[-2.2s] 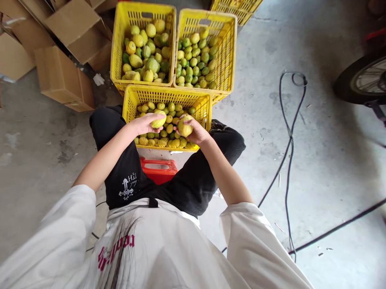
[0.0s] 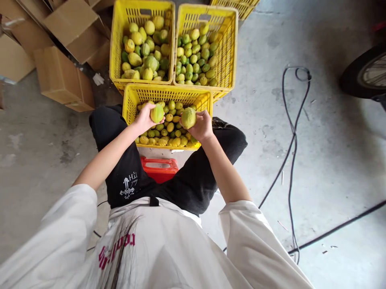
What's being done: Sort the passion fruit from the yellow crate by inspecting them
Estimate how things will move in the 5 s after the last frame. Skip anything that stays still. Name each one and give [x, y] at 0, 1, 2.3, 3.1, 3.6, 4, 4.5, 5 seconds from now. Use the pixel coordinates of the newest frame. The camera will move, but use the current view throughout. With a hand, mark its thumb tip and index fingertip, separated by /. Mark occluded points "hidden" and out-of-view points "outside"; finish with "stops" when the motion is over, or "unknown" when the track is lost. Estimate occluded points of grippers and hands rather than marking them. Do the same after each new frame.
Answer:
left hand: [158, 104]/[159, 107] [166, 106]/[166, 111] [168, 117]/[163, 110] [163, 109]/[165, 104] [165, 111]/[162, 104] [164, 110]/[162, 105] [159, 102]/[156, 104] [165, 111]/[161, 105]
right hand: [193, 106]/[188, 108] [192, 105]/[185, 108] [183, 115]/[185, 112] [193, 104]/[189, 107] [180, 114]/[183, 113] [181, 114]/[186, 113] [182, 114]/[189, 112] [185, 110]/[185, 110]

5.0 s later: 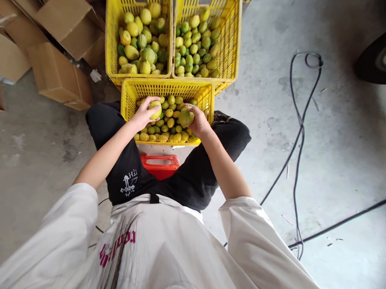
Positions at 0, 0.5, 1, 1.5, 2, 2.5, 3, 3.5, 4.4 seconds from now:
yellow-green passion fruit: [154, 109] [158, 113] [156, 109] [152, 106] [150, 102] [152, 106] [153, 106] [156, 108] [156, 108]
left hand: [164, 107]/[159, 100] [168, 114]/[163, 105] [166, 109]/[163, 103] [163, 103]/[158, 93] [153, 92]/[151, 92] [154, 89]/[155, 96] [161, 96]/[159, 96] [163, 106]/[161, 96] [162, 100]/[159, 100]
right hand: [184, 104]/[184, 105] [177, 110]/[182, 110] [187, 102]/[187, 102] [180, 107]/[188, 106] [192, 98]/[192, 103] [190, 103]/[189, 106] [184, 105]/[189, 104] [186, 101]/[188, 102] [190, 99]/[191, 103]

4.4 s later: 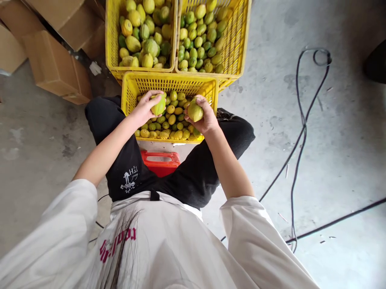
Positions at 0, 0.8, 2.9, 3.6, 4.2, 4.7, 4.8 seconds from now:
large yellowish passion fruit: [195, 111] [187, 114] [192, 110] [191, 109] [190, 106] [193, 107] [193, 107]
left hand: [164, 95]/[161, 95] [161, 96]/[158, 96] [152, 88]/[151, 92] unknown
right hand: [194, 95]/[195, 99] [186, 98]/[189, 105] [193, 93]/[189, 103] [192, 94]/[187, 101] [193, 89]/[186, 95] [195, 98]/[187, 93] [194, 97]/[187, 94]

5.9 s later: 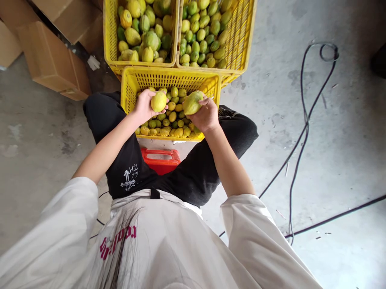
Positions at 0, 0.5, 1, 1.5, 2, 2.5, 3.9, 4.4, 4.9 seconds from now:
yellow-green passion fruit: [159, 101] [158, 103] [160, 106] [157, 107] [160, 113] [153, 121] hidden hidden hidden
large yellowish passion fruit: [194, 103] [192, 105] [187, 109] [186, 114] [178, 123] [171, 63] [168, 20] stops
left hand: [160, 85]/[163, 93] [168, 97]/[163, 94] [167, 99]/[163, 96] [167, 108]/[161, 99] [168, 107]/[165, 108] [160, 118]/[157, 117] [160, 114]/[161, 99] [145, 130]/[145, 125] [149, 133]/[147, 128]
right hand: [198, 92]/[192, 92] [189, 98]/[189, 92] [186, 95]/[184, 96] [178, 108]/[185, 109] [168, 118]/[177, 118] [184, 80]/[183, 71] [201, 89]/[201, 90] [188, 107]/[185, 106] [186, 129]/[185, 127]

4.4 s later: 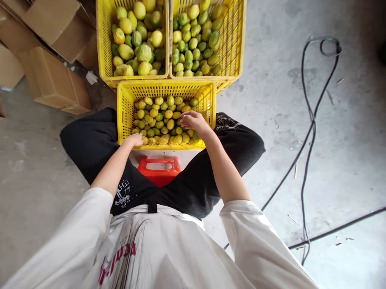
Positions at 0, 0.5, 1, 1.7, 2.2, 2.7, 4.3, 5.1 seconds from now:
left hand: [143, 141]/[143, 135] [147, 143]/[146, 137] [152, 131]/[151, 122] [160, 128]/[159, 130] [161, 135]/[162, 133] [163, 136]/[157, 126] [151, 121]/[151, 133] [169, 142]/[172, 133]
right hand: [183, 118]/[180, 117] [184, 137]/[183, 135] [195, 138]/[199, 134] [193, 142]/[193, 142] [189, 142]/[196, 139] [186, 144]/[197, 138] unknown

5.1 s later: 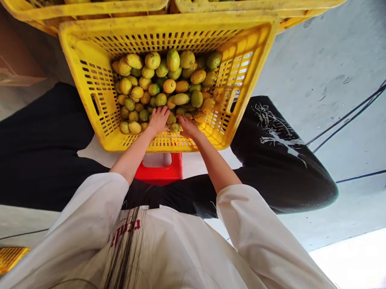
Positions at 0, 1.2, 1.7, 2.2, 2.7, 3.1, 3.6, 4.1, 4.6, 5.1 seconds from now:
yellow passion fruit: hidden [146, 126] [148, 126] [151, 144] [136, 179] [140, 168] [133, 170] [139, 158] stops
small green passion fruit: hidden hidden [162, 126] [171, 143] [163, 198] [171, 181] [170, 169] [165, 172] [173, 162] [174, 160]
left hand: [167, 127]/[171, 112] [152, 131]/[147, 121] [146, 118]/[148, 118] [143, 133]/[149, 135] [132, 177]/[137, 166] [132, 162]/[140, 158] [130, 164]/[133, 161] [133, 160]/[135, 144] [129, 160]/[131, 151] [131, 158]/[133, 155]
right hand: [182, 131]/[175, 118] [178, 131]/[179, 123] [152, 131]/[160, 119] [169, 137]/[172, 136] [170, 201]/[162, 186] [165, 187]/[166, 165] [165, 170]/[165, 158] [171, 176]/[166, 159] [172, 159]/[172, 151] [173, 158]/[174, 153]

